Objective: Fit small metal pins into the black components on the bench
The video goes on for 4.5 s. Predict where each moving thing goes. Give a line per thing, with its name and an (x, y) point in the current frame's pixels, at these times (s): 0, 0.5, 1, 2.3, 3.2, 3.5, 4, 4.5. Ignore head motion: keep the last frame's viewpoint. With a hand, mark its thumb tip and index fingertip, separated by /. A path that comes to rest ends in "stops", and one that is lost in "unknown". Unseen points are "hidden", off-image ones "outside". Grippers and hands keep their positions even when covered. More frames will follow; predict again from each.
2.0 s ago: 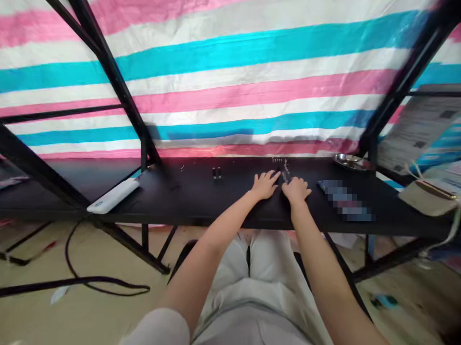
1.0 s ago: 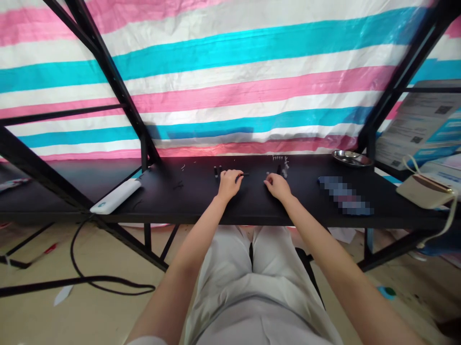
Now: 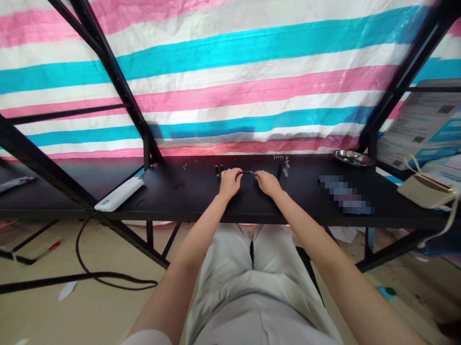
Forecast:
black cylindrical component: (244, 172) (249, 177) (249, 179) (231, 165) (226, 168) stops
small metal pin: (251, 172) (254, 175) hidden (232, 170) (226, 173) stops
left hand: (241, 175)/(242, 172) (247, 180)/(248, 177) (248, 181)/(250, 180) (227, 162)/(230, 163) (224, 167)/(227, 166) (225, 166)/(228, 163) (244, 172)/(252, 161) (273, 179)/(282, 168)
right hand: (257, 177)/(254, 176) (257, 178)/(253, 173) (257, 180)/(253, 175) (255, 181)/(250, 174) (255, 181)/(250, 175) (255, 181)/(250, 175) (274, 166)/(269, 162) (289, 175)/(295, 170)

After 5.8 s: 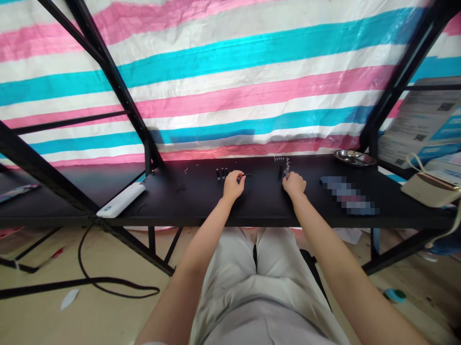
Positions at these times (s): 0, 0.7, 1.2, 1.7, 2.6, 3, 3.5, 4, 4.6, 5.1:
black cylindrical component: (243, 176) (251, 177) (251, 177) (252, 178) (253, 181) (261, 179) (230, 165) (231, 171) stops
small metal pin: (287, 175) (263, 177) (262, 177) (262, 178) (260, 181) (247, 176) (231, 171) (231, 176) stops
left hand: (243, 177)/(244, 176) (249, 178)/(250, 177) (248, 178)/(249, 177) (250, 178)/(251, 177) (255, 183)/(255, 180) (261, 182)/(261, 180) (231, 163)/(230, 162) (231, 168)/(232, 168) stops
right hand: (285, 179)/(287, 178) (264, 182)/(266, 180) (265, 181)/(266, 180) (265, 182)/(266, 179) (262, 184)/(262, 183) stops

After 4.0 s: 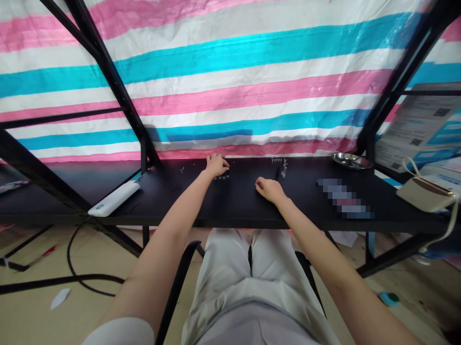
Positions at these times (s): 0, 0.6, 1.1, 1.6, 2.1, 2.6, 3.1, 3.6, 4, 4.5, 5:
black cylindrical component: hidden hidden hidden hidden hidden hidden (272, 174) (246, 175) (245, 176) (246, 177) (250, 178)
small metal pin: hidden hidden hidden hidden hidden hidden hidden hidden (285, 175) (276, 172) (260, 178)
left hand: (228, 169)/(229, 168) (228, 169)/(229, 168) (228, 169)/(229, 169) (228, 171)/(228, 169) (251, 167)/(255, 157) (273, 179)/(280, 166) (272, 177)/(272, 175) (246, 176)/(246, 175) (244, 178)/(244, 175) (245, 178)/(245, 177) (250, 178)/(249, 177)
right hand: (257, 186)/(257, 185) (258, 186)/(257, 185) (258, 186)/(257, 185) (258, 185)/(258, 185) (278, 181)/(278, 182) (281, 178)/(287, 176) (281, 177)/(287, 175) (281, 176)/(285, 176) (282, 177)/(284, 178) (277, 180)/(278, 179) (263, 181)/(265, 181)

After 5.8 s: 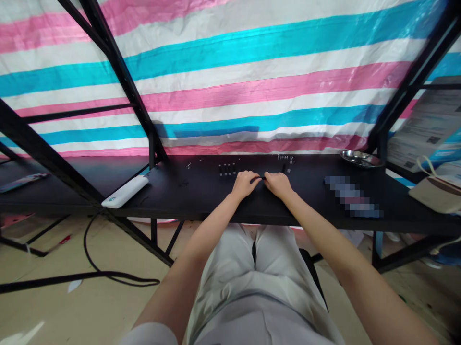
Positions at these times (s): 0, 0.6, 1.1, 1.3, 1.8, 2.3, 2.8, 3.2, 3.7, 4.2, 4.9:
black cylindrical component: (259, 177) (262, 176) (242, 166) (239, 168) (238, 167) (239, 167) (238, 168) (237, 170) (238, 175) (242, 169) (240, 169)
small metal pin: (264, 178) (252, 174) (243, 170) (240, 172) (238, 172) (238, 171) (238, 172) (239, 172) (242, 172) (244, 173) hidden
left hand: (261, 180)/(259, 178) (258, 177)/(263, 177) (240, 163)/(243, 165) (238, 164)/(240, 166) (237, 164)/(239, 166) (239, 166)/(242, 163) (256, 169)/(259, 167) (236, 170)/(236, 167) (237, 176)/(235, 176) (238, 166)/(242, 167) (240, 165)/(244, 168)
right hand: (265, 180)/(266, 180) (264, 180)/(265, 178) (264, 180)/(264, 180) (265, 179)/(264, 180) (264, 179)/(263, 180) (265, 180)/(264, 180) (279, 174)/(280, 177) stops

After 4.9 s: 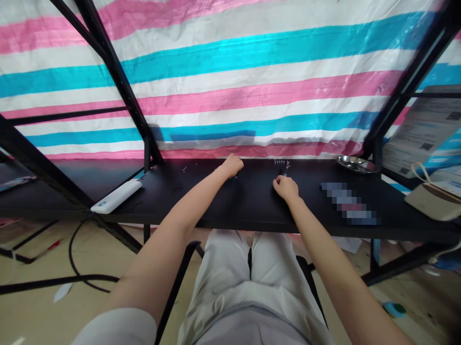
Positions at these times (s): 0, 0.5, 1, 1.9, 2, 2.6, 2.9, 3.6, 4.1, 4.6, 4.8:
black cylindrical component: (280, 174) (280, 174) (280, 174) (280, 174) (280, 174) (254, 181) (254, 181) (251, 178) (253, 180) stops
left hand: (236, 170)/(240, 173) (234, 170)/(239, 173) (233, 172)/(241, 173) (246, 180)/(252, 178) (246, 181)/(252, 178) (251, 184)/(255, 178) (252, 185)/(257, 178) (251, 178)/(251, 175) (253, 180)/(254, 177) stops
right hand: (275, 181)/(276, 184) (275, 181)/(276, 184) (275, 181)/(276, 184) (277, 178)/(284, 177) (276, 176)/(283, 176) (258, 186)/(260, 186) (256, 186)/(258, 187) (259, 182)/(259, 183) (260, 182)/(261, 184) (259, 184)/(258, 180) (258, 184)/(257, 181)

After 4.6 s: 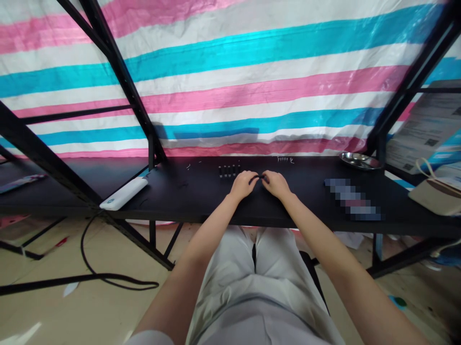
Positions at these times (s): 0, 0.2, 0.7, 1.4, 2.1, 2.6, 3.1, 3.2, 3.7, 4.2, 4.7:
black cylindrical component: (259, 176) (258, 177) (259, 176) (248, 166) (245, 170) stops
small metal pin: (262, 177) (260, 176) (256, 174) (249, 171) (246, 174) stops
left hand: (258, 178)/(259, 176) (258, 179)/(259, 177) (259, 179)/(259, 178) (246, 165)/(249, 165) (244, 165)/(248, 166) (244, 167)/(249, 167) (257, 174)/(265, 165) (262, 179)/(267, 168) (264, 186)/(264, 180) (264, 187)/(265, 180) unknown
right hand: (263, 180)/(262, 177) (262, 180)/(262, 177) (263, 180)/(262, 177) (263, 180)/(262, 172) (263, 181)/(261, 173) (263, 181)/(261, 174) (271, 179)/(271, 174) (273, 178)/(274, 174) (273, 178)/(276, 173) unknown

